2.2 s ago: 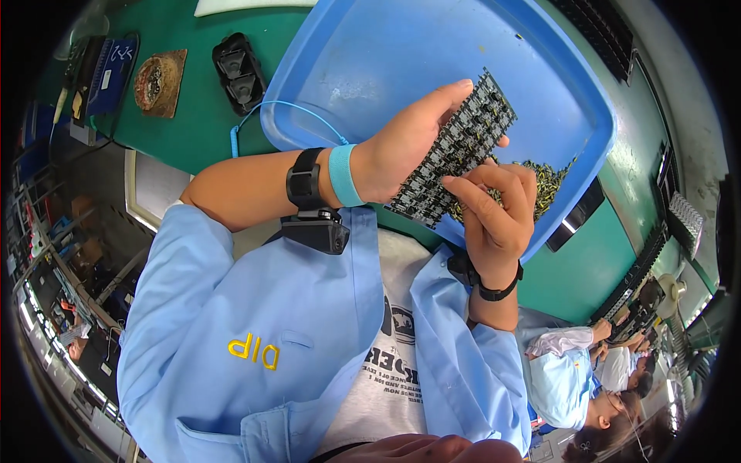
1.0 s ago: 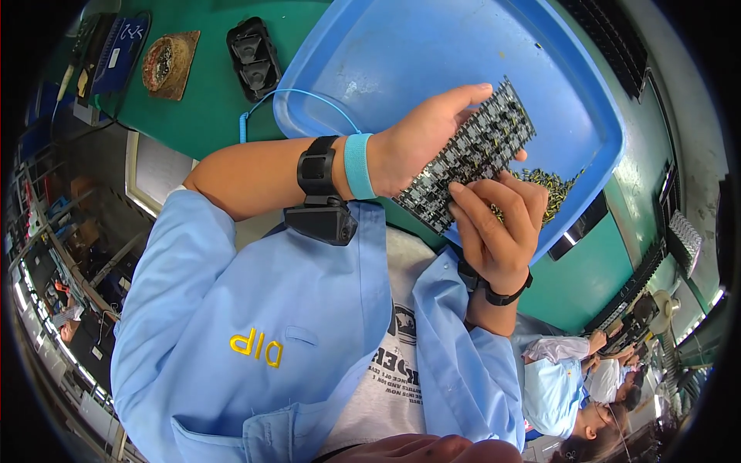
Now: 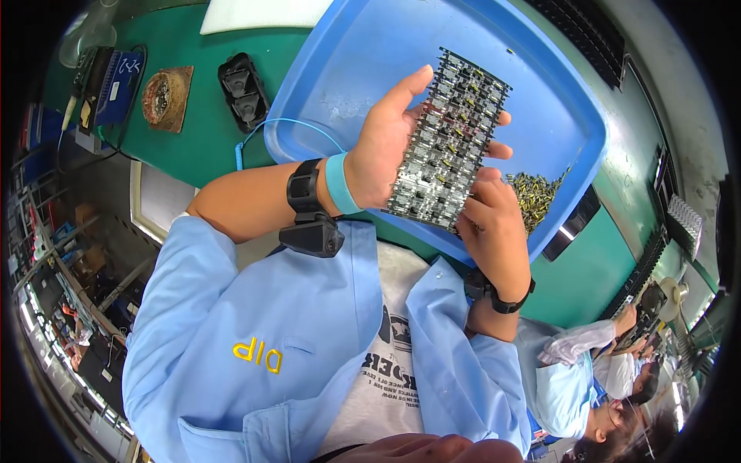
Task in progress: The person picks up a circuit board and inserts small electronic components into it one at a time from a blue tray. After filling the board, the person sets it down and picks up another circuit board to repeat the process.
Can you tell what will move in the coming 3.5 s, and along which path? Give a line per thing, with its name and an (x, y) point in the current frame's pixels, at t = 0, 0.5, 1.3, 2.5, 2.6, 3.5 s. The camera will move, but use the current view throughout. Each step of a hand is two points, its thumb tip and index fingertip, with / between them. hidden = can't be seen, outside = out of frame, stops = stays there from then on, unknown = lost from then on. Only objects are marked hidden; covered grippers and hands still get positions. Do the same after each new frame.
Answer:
black circuit board panel: (450, 140) (472, 142) (479, 143) (452, 145) (450, 145) (445, 146)
small black and yellow component: hidden (502, 207) (528, 186) (471, 187) (466, 188) (431, 197)
left hand: (419, 66)/(499, 99) (442, 63)/(528, 110) (458, 74)/(522, 111) (436, 80)/(494, 116) (433, 82)/(492, 115) (428, 83)/(488, 111)
right hand: (463, 220)/(468, 210) (477, 199)/(483, 194) (530, 191)/(533, 177) (474, 189)/(474, 185) (466, 191)/(468, 188) (436, 199)/(440, 197)

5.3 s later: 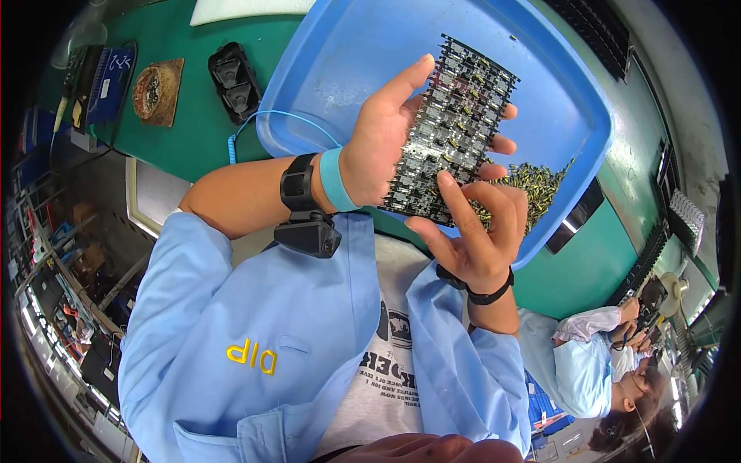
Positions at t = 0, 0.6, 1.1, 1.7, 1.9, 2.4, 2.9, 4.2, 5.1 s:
black circuit board panel: (453, 131) (466, 128) (470, 128) (468, 133) (459, 130) (444, 135) (440, 136) (439, 142) (418, 158)
small black and yellow component: hidden hidden (502, 180) (499, 187) (477, 195) (425, 201) (422, 202) (416, 206) hidden
left hand: (420, 55)/(504, 92) (426, 37)/(525, 81) (437, 48)/(524, 89) (436, 55)/(515, 93) (430, 58)/(505, 97) (423, 63)/(489, 94) (420, 63)/(486, 96) (420, 70)/(489, 103) (403, 86)/(459, 117)
right hand: (411, 224)/(442, 177) (477, 216)/(483, 200) (504, 193)/(509, 182) (502, 195)/(508, 184) (478, 201)/(484, 192) (437, 204)/(431, 195) (433, 205)/(430, 197) (429, 210)/(422, 202) (414, 234)/(402, 217)

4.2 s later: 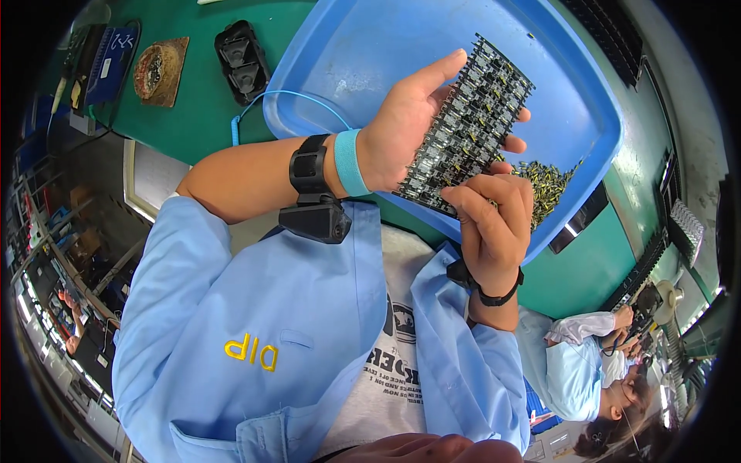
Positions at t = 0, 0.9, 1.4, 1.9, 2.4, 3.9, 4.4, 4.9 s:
black circuit board panel: (469, 128) (444, 143) (456, 139) (471, 140) (478, 141) (564, 343) (600, 249) (587, 240)
left hand: (455, 52)/(521, 93) (435, 67)/(489, 105) (443, 61)/(510, 104) (456, 60)/(530, 113) (461, 60)/(540, 114) (623, 263)/(591, 323) (650, 174)/(638, 190) (622, 160)/(627, 191)
right hand: (454, 200)/(450, 190) (435, 224)/(427, 205) (427, 241)/(440, 214) (446, 234)/(465, 210) (452, 240)/(474, 224) (626, 313)/(625, 300) (592, 238)/(600, 230) (592, 224)/(596, 220)

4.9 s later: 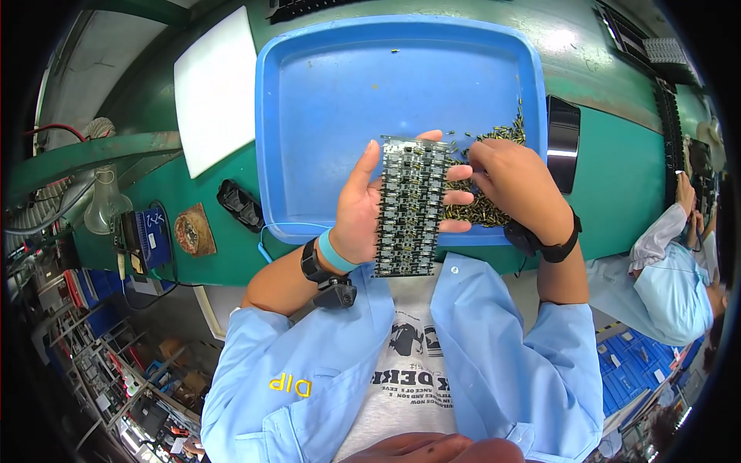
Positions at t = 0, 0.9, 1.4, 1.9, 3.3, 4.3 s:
black circuit board panel: (411, 207) (408, 187) (405, 190) (403, 199) (367, 212) (358, 220)
small black and yellow component: hidden (451, 128) (442, 128) (420, 143) (388, 163) (380, 166)
left hand: (371, 139)/(440, 133) (369, 125)/(433, 117) (367, 126)/(437, 125) (379, 137)/(446, 153) (353, 159)/(409, 175) (344, 169)/(395, 186)
right hand: (479, 175)/(479, 168) (459, 129)/(451, 122) (449, 133)/(444, 122) (436, 147)/(425, 140) (403, 169)/(386, 160) (389, 169)/(384, 162)

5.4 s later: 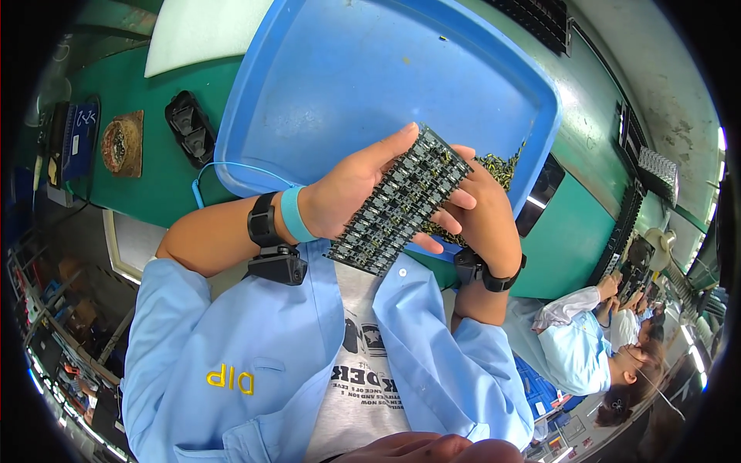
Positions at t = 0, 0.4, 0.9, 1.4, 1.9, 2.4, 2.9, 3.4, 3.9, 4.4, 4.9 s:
black circuit board panel: (401, 203) (420, 202) (438, 201) (425, 203) (423, 204) (432, 186) (428, 183) (424, 179) (425, 182) (427, 181) (430, 187)
small black and yellow component: hidden hidden (525, 159) (474, 166) (475, 163) hidden hidden hidden hidden hidden hidden
small black and yellow component: hidden hidden hidden hidden hidden hidden (474, 168) (490, 170) (490, 173) (493, 164) (497, 160)
left hand: (407, 121)/(469, 161) (424, 122)/(483, 169) (448, 123)/(501, 168) (441, 131)/(486, 177) (440, 128)/(484, 169) (419, 95)/(487, 125) unknown
right hand: (447, 201)/(443, 190) (460, 196)/(449, 184) (513, 172)/(522, 155) (481, 175)/(488, 159) (481, 172)/(490, 158) (462, 198)/(458, 191) (477, 176)/(484, 173) (487, 179)/(499, 164) (496, 172)/(496, 162) (497, 169)/(499, 154) (497, 168)/(501, 155)

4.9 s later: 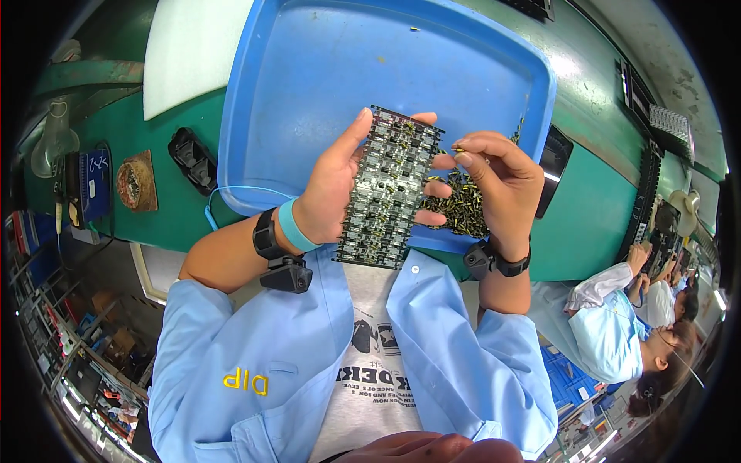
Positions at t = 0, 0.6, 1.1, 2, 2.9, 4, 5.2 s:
black circuit board panel: (389, 189) (378, 207) (359, 211) (357, 192) (380, 183) (364, 202) (364, 206)
small black and yellow component: (457, 149) (413, 167) hidden hidden hidden hidden hidden
small black and yellow component: hidden hidden hidden hidden (452, 143) (385, 176) (383, 185)
left hand: (363, 108)/(435, 119) (374, 131)/(438, 152) (366, 138)/(425, 161) (334, 113)/(416, 128) (349, 105)/(422, 111) (357, 129)/(421, 147) (369, 143)/(421, 161)
right hand: (460, 157)/(460, 144) (425, 180)/(418, 163) (403, 201)/(398, 168) (422, 181)/(427, 163) (455, 152)/(457, 138) (396, 181)/(394, 172) (383, 203)/(393, 178)

